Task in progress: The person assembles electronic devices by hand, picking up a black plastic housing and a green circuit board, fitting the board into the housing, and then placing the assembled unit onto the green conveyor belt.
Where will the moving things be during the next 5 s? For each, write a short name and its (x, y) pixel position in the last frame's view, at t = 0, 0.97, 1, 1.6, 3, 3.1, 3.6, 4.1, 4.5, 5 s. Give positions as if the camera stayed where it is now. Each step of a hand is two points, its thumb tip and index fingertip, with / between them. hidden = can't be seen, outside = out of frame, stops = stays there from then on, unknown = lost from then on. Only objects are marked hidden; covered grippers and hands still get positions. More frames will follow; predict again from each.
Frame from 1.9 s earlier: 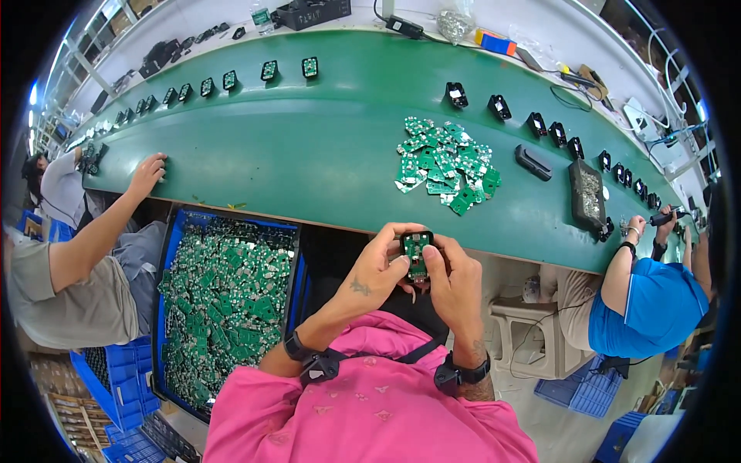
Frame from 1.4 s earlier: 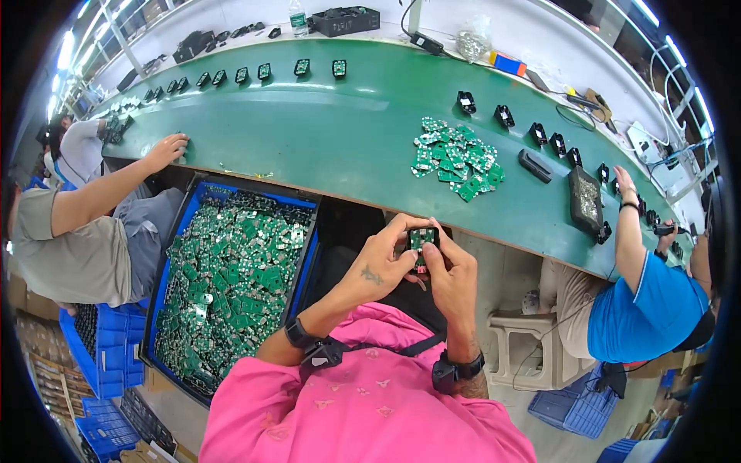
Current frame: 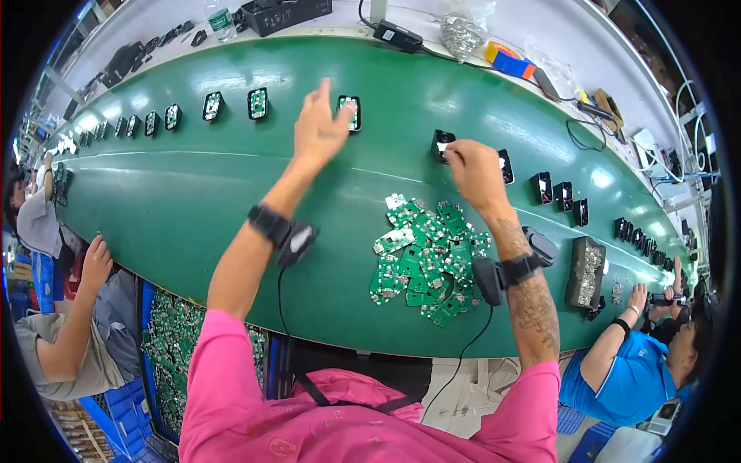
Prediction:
black housing with green circuit board: (348, 113) (302, 156) stops
black plastic housing: (443, 146) (336, 339) (337, 337) (352, 342) (350, 343) (352, 344) (354, 343) (353, 346) (353, 350) (361, 363)
green circuit board: hidden hidden hidden (394, 335) (401, 353) (382, 354) (371, 351) (368, 355) stops
left hand: (360, 119)/(338, 86) (322, 342)/(340, 309) (323, 341)/(341, 307) (342, 348)/(362, 306) (348, 344)/(351, 309) (351, 344)/(352, 311) (357, 341)/(354, 310) (360, 342)/(353, 312) (352, 345)/(352, 314) (360, 363)/(356, 327)
right hand: (449, 155)/(451, 152) (392, 274)/(410, 282) (396, 276)/(412, 283) (405, 345)/(401, 333) (420, 351)/(409, 365) (403, 354)/(393, 368) (388, 354)/(380, 368) (386, 358)/(377, 372) (384, 360)/(377, 374) (383, 360)/(386, 363)

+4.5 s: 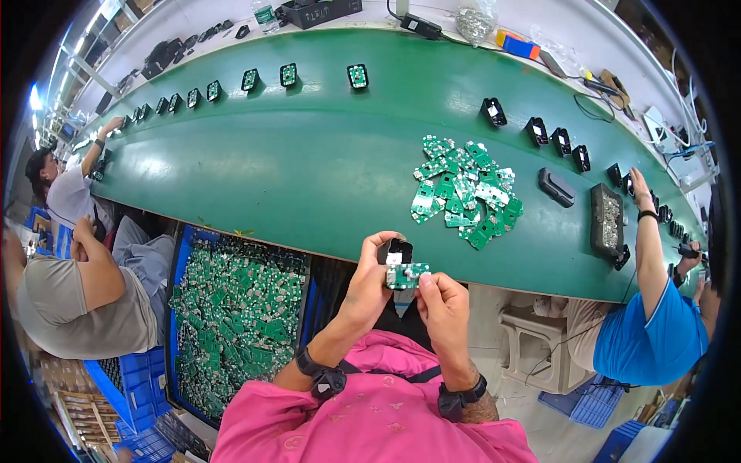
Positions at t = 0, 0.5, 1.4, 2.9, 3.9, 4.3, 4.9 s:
black plastic housing: (396, 257) (404, 272) (413, 275) (418, 287) (416, 290) (408, 292) (415, 291)
green circuit board: (408, 275) (406, 277) (407, 283) (415, 298) (412, 311) (405, 306) (411, 306)
left hand: (394, 262)/(394, 235) (400, 289)/(397, 246) (408, 292)/(402, 251) (407, 311)/(408, 261) (405, 314)/(405, 262) (397, 318)/(400, 266) (402, 318)/(400, 253)
right hand: (424, 277)/(417, 296) (423, 280)/(426, 286) (417, 288)/(414, 286) (422, 306)/(428, 308) (420, 308)/(417, 320) (411, 312)/(413, 315) (418, 312)/(421, 318)

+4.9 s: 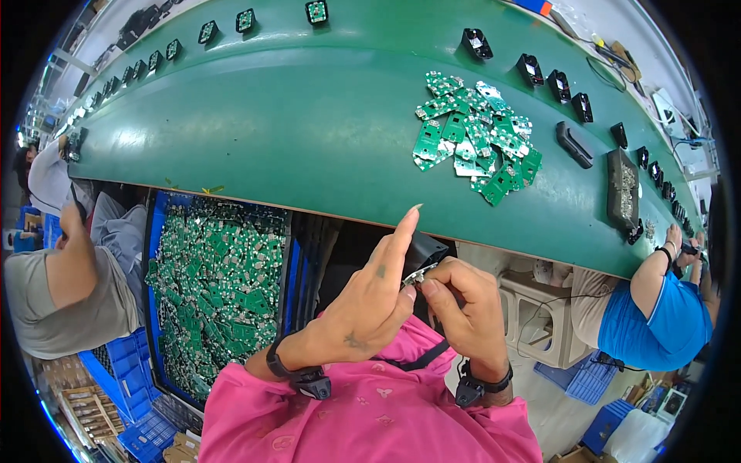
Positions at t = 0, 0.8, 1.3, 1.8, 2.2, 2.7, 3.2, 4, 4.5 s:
black plastic housing: (423, 255) (421, 242) (469, 210) (509, 140) (496, 121) (489, 127) (482, 128) (367, 21) outside
green circuit board: (418, 273) (421, 256) (480, 233) (514, 147) (503, 123) (489, 129) (484, 126) (367, 21) outside
black plastic housing: (476, 44) (476, 44) (476, 44) (476, 44) (476, 44) (476, 44) (476, 44) (447, 33) (418, 146)
left hand: (406, 288)/(404, 204) (412, 279)/(416, 224) (444, 240)/(447, 193) (452, 191)/(469, 137) (447, 186)/(452, 134) (441, 165)/(442, 133) (444, 169)/(448, 140) (358, 21)/(351, 14) (411, 164)/(414, 152)
right hand: (426, 281)/(429, 289) (429, 262)/(430, 265) (464, 231)/(458, 249) (482, 183)/(483, 199) (476, 160)/(482, 184) (461, 170)/(466, 178) (469, 156)/(466, 140) (441, 50)/(464, 51) (429, 185)/(442, 172)

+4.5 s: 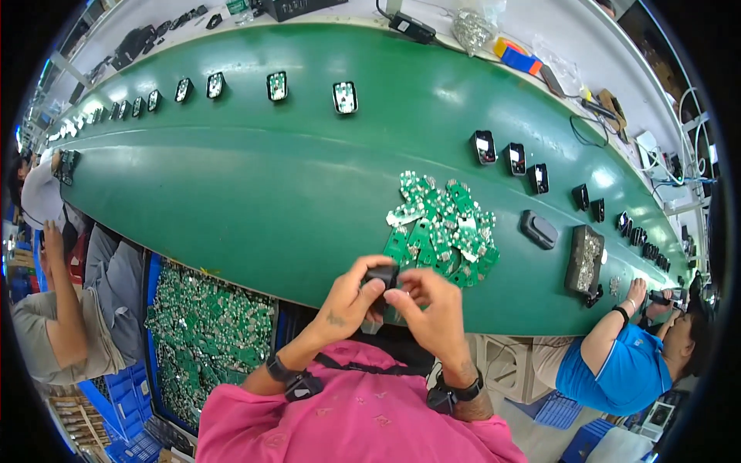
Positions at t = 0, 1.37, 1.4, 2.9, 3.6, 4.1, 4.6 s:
black plastic housing: (381, 279) (341, 303) (342, 304) (368, 319) (372, 326) (368, 317) (379, 323)
green circuit board: hidden (350, 328) (350, 329) (361, 350) (365, 352) (364, 341) (372, 353)
left hand: (378, 276)/(383, 257) (357, 317)/(358, 277) (359, 319)/(360, 277) (367, 334)/(371, 275) (370, 337)/(375, 281) (370, 326)/(376, 275) (397, 347)/(400, 284)
right hand: (392, 293)/(404, 279) (392, 294)/(386, 313) (390, 295)/(385, 312) (387, 333)/(391, 330) (386, 337)/(389, 334) (401, 318)/(401, 315) (400, 326)/(398, 328)

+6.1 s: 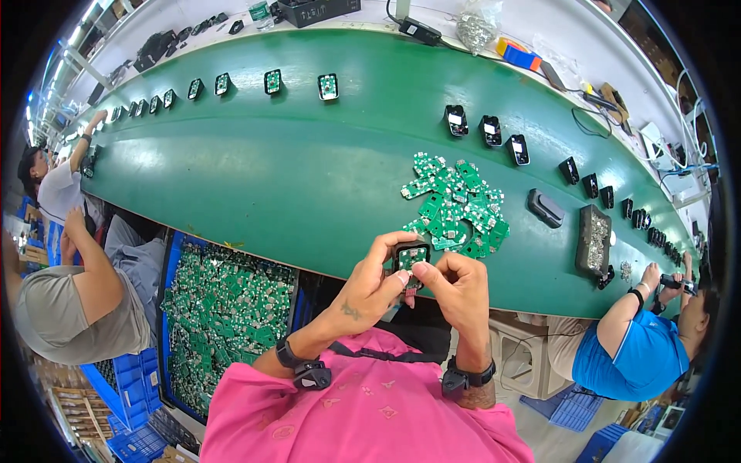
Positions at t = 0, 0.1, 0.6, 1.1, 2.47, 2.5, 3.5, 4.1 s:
black plastic housing: (411, 262) (414, 261) (414, 256) (418, 196) (358, 82) stops
green circuit board: (411, 264) (414, 264) (414, 257) (418, 196) (358, 81) stops
black plastic housing: (456, 120) (456, 120) (456, 120) (456, 120) (436, 237) (432, 243) (405, 235) (406, 232)
green circuit board: hidden hidden hidden hidden hidden hidden (464, 248) (421, 256)
left hand: (406, 275)/(412, 235) (406, 273)/(412, 233) (404, 263)/(416, 228) (400, 205)/(411, 178) (406, 288)/(430, 244) (403, 292)/(426, 247) (405, 258)/(416, 252) (398, 263)/(409, 253)
right hand: (418, 266)/(430, 280) (419, 264)/(426, 272) (417, 257)/(425, 229) (420, 213)/(424, 192) (428, 267)/(439, 274) (426, 271)/(436, 276) (460, 251)/(457, 245) (441, 244)/(421, 259)

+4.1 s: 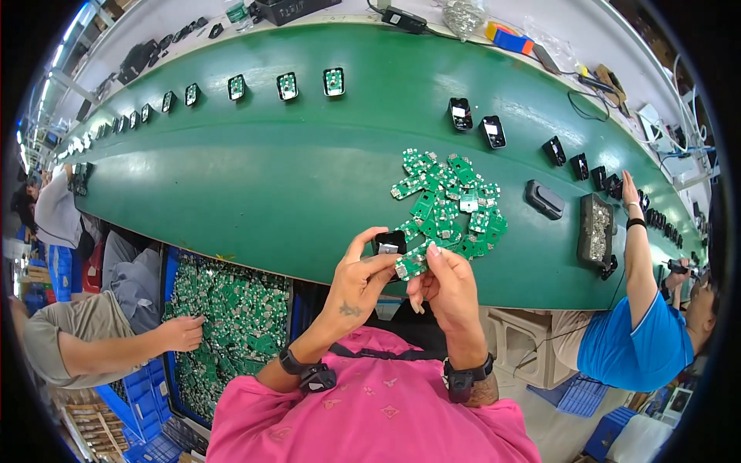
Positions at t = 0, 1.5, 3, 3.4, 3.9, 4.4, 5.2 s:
black plastic housing: (389, 249) (396, 259) (412, 260) (408, 259) (423, 265) (418, 269) (412, 283)
green circuit board: (415, 260) (398, 264) (412, 270) (412, 265) (404, 269) (403, 288) (411, 279)
left hand: (391, 268)/(402, 257) (398, 273)/(396, 233) (399, 280)/(415, 238) (402, 276)/(410, 233) (405, 288)/(402, 236) (403, 272)/(401, 230) (392, 276)/(410, 238)
right hand: (434, 247)/(414, 263) (413, 272)/(406, 266) (420, 281)/(422, 281) (428, 273)/(428, 267) (420, 276)/(417, 273) (409, 286)/(415, 294) (418, 277)/(424, 285)

